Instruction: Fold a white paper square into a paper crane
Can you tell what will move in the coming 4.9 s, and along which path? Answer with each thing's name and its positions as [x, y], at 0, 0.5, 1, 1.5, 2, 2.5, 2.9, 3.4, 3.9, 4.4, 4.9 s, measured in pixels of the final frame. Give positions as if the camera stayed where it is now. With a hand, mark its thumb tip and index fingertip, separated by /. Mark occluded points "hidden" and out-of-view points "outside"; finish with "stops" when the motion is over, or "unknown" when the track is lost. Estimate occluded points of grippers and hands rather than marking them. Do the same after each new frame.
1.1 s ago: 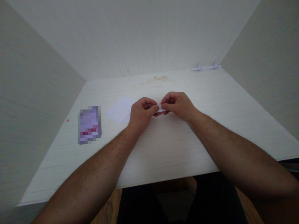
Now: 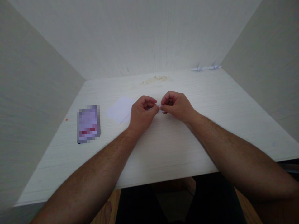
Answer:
left hand: [159, 108]/[155, 103] [159, 107]/[153, 102] [159, 106]/[152, 103] [160, 109]/[153, 104] [160, 107]/[151, 102] [160, 105]/[157, 105] [161, 105]/[158, 108] [161, 106]/[158, 109] [162, 107]/[159, 111] [158, 105]/[158, 108] [155, 100]/[158, 104]
right hand: [160, 109]/[163, 104] [160, 108]/[162, 101] [161, 107]/[163, 102] [160, 109]/[164, 104] [161, 107]/[165, 102] [162, 105]/[164, 100] [159, 106]/[162, 107] [162, 106]/[164, 108] [162, 107]/[165, 110] [161, 105]/[164, 106] [162, 102]/[165, 103]

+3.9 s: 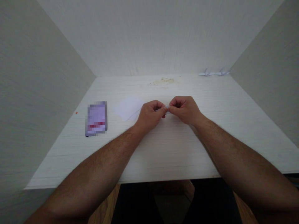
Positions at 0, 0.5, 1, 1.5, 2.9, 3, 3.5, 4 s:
left hand: [169, 108]/[165, 112] [165, 106]/[164, 109] [162, 101]/[164, 105] [163, 103]/[165, 102] [172, 107]/[166, 109] [171, 107]/[167, 109] [170, 108]/[168, 111] [168, 109]/[168, 110]
right hand: [168, 108]/[170, 111] [167, 106]/[170, 107] [169, 103]/[171, 104] [169, 102]/[170, 101] [168, 106]/[170, 107] stops

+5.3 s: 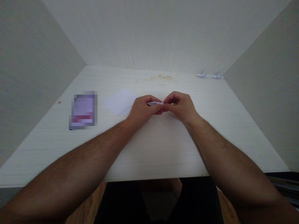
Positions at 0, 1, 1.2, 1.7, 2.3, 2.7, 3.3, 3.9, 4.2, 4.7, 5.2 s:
left hand: [167, 105]/[162, 104] [165, 104]/[160, 105] [166, 104]/[161, 104] [165, 104]/[161, 105] [165, 103]/[162, 105] [165, 103]/[161, 105] [162, 102]/[159, 102] [163, 102]/[160, 103] [163, 103]/[159, 104] [161, 102]/[158, 103] [160, 101]/[157, 104]

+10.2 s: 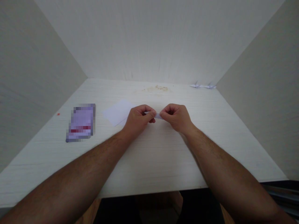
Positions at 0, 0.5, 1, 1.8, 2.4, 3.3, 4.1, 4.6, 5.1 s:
left hand: [158, 113]/[155, 116] [159, 114]/[156, 108] [159, 115]/[155, 116] [162, 118]/[158, 113] [161, 118]/[157, 114] [158, 116]/[154, 111] [159, 114]/[158, 117] stops

